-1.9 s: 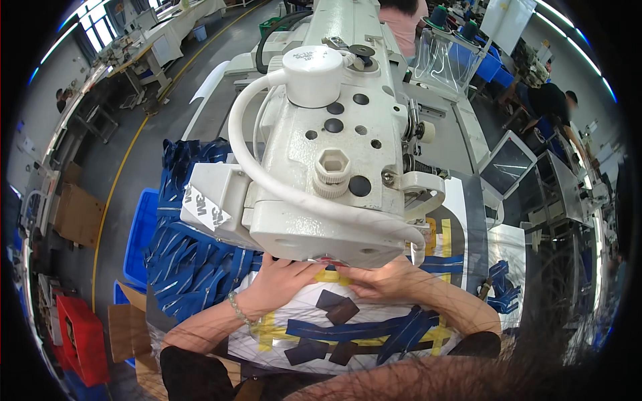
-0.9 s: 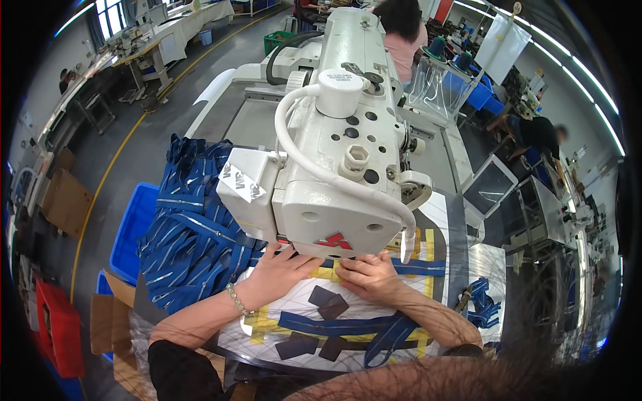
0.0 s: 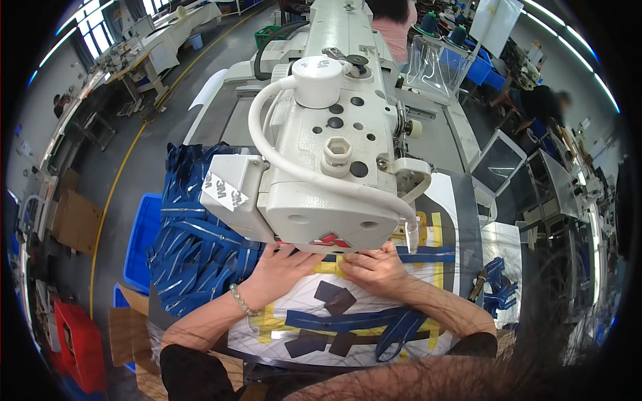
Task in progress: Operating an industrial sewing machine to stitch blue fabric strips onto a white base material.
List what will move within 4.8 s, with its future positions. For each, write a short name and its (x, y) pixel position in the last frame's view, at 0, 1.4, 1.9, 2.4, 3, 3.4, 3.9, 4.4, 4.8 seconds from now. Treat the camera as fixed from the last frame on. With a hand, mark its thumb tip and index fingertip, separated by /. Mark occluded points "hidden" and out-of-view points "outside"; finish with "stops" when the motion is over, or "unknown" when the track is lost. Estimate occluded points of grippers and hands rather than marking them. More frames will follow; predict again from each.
blue zipper strip with dark end tab: (413, 255) (422, 239) (395, 259) (411, 267) (410, 277) (414, 271) (405, 269) (403, 282) (391, 304)
left hand: (309, 272)/(321, 253) (310, 248)/(310, 225) (309, 289)/(299, 251) (317, 281)/(306, 251) (321, 282)/(326, 259) (325, 286)/(335, 260) (295, 261)/(300, 253) (333, 289)/(336, 264) (306, 281)/(317, 259)
right hand: (350, 275)/(345, 266) (356, 262)/(351, 255) (369, 269)/(363, 238) (359, 267)/(349, 256) (379, 283)/(361, 269) (409, 280)/(382, 261) (392, 279)/(371, 261) (395, 292)/(378, 283) (385, 354)/(359, 346)

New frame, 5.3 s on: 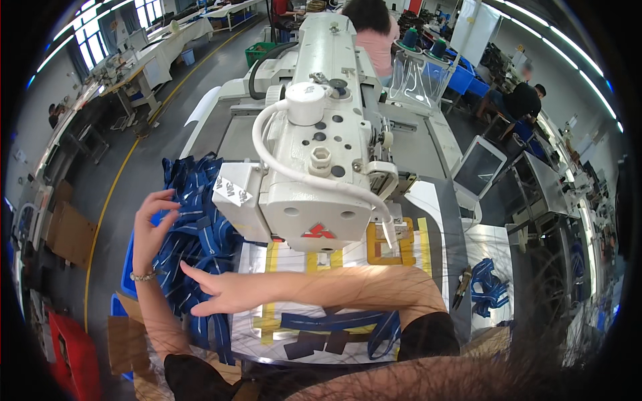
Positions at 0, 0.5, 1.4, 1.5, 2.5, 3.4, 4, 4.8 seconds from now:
small dark fabric tab: (298, 350) (298, 350) (327, 349) (330, 361) (344, 312) (338, 314) (336, 318) (336, 320)
left hand: (177, 219)/(176, 207) (280, 355)/(279, 329) (322, 352)/(319, 346) (316, 356)/(322, 351) (342, 318)/(335, 315) (337, 316)/(327, 318) (331, 323)/(321, 320) (335, 323)/(320, 326)
right hand: (203, 312)/(184, 278) (342, 304)/(327, 292) (335, 346)/(338, 345) (337, 350)/(341, 353) (342, 329)/(347, 309) (340, 325)/(341, 315) (340, 325)/(340, 320) (340, 327)/(339, 322)

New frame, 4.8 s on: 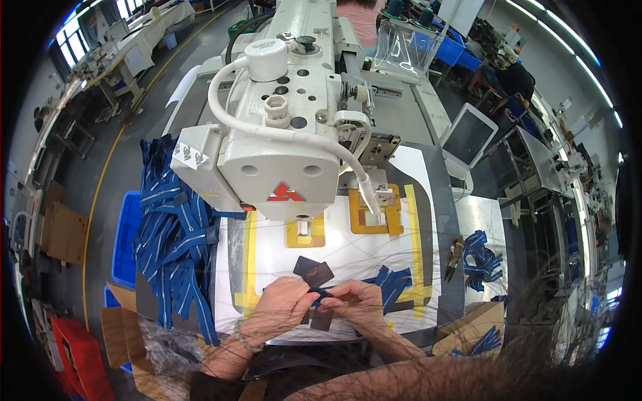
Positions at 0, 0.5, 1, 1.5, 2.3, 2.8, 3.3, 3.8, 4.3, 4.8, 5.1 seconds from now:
small dark fabric tab: (318, 294) (315, 297) (316, 292) (318, 294) (312, 295) (310, 238) (305, 232) (309, 234) hidden hidden hidden
left hand: (318, 297)/(303, 301) (307, 308)/(306, 306) (313, 302)/(308, 303) (317, 297)/(301, 302) (310, 304)/(291, 303) (298, 265)/(288, 258) (292, 263)/(298, 231) (295, 270)/(300, 234) (286, 272)/(292, 243) (287, 273)/(290, 251) (282, 273)/(290, 244)
right hand: (324, 302)/(324, 296) (315, 312)/(324, 310) (318, 300)/(327, 304) (317, 304)/(326, 306) (308, 307)/(317, 311) (309, 244)/(320, 253) (307, 230)/(315, 237) (321, 237)/(324, 233) (332, 254)/(315, 237) (331, 253)/(316, 239) (344, 260)/(330, 240)

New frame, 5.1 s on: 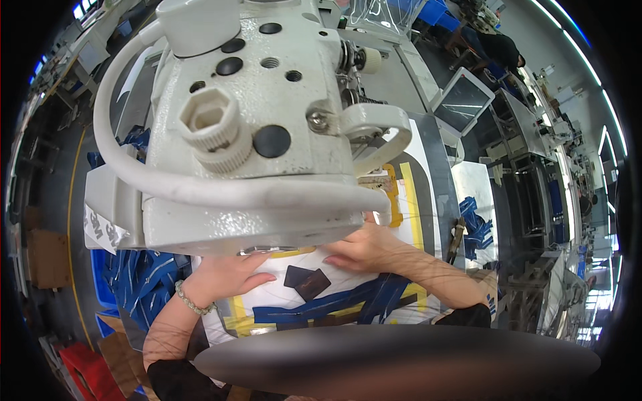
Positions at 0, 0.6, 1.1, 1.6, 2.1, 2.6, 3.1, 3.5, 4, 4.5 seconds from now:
blue zipper strip: (383, 297) (383, 297) (476, 262) (369, 226) (365, 227) (400, 236) (374, 245) (369, 258) (404, 266) (427, 201)
right hand: (337, 258)/(319, 238) (385, 333)/(370, 323) (481, 248)/(484, 239) (369, 228)/(346, 223) (349, 228)/(328, 218) (344, 222)/(352, 222) (329, 213)/(338, 228) (369, 243)/(358, 211) (397, 280)/(400, 270) (379, 190)/(377, 169)

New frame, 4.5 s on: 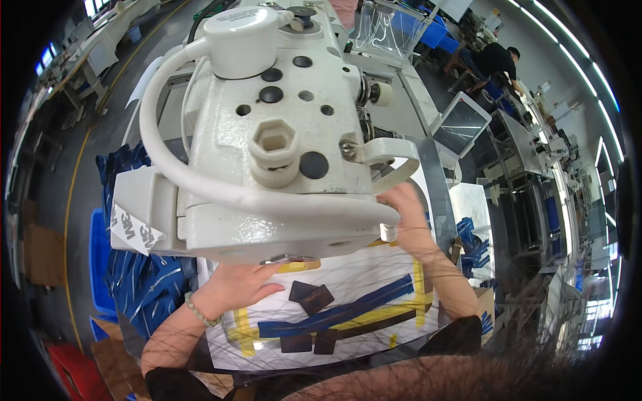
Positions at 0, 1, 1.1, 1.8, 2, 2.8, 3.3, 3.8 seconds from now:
blue zipper strip: (426, 221) hidden hidden hidden (412, 225) (371, 236) (380, 233) (421, 223)
left hand: (279, 292)/(281, 258) (282, 290)/(277, 269) (282, 291)/(277, 270) (279, 291)/(285, 261) (276, 289)/(282, 261) (265, 289)/(263, 269) (265, 290)/(263, 273) (276, 288)/(274, 268)
right hand: (381, 210)/(380, 190) (358, 257)/(344, 249) (358, 256)/(344, 248) (357, 257)/(342, 249) (354, 258)/(338, 254) (349, 263)/(340, 261) (348, 260)/(333, 256) (359, 257)/(342, 250)

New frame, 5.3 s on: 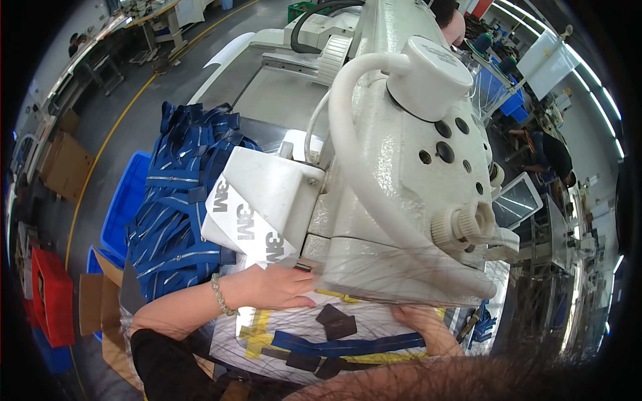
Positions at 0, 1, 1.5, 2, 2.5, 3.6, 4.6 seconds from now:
blue zipper strip: hidden hidden (419, 287) (426, 287) (430, 288) stops
left hand: (312, 310)/(317, 281) (312, 307)/(331, 278) (312, 306)/(328, 276) (312, 305)/(330, 274) (310, 305)/(330, 276) (310, 306)/(330, 276) (311, 293)/(332, 275)
right hand: (384, 310)/(384, 287) (392, 301)/(386, 292) (390, 295)/(377, 288) (389, 294)/(372, 287) (387, 296)/(372, 287) (389, 295)/(372, 287) (356, 288)/(351, 280)

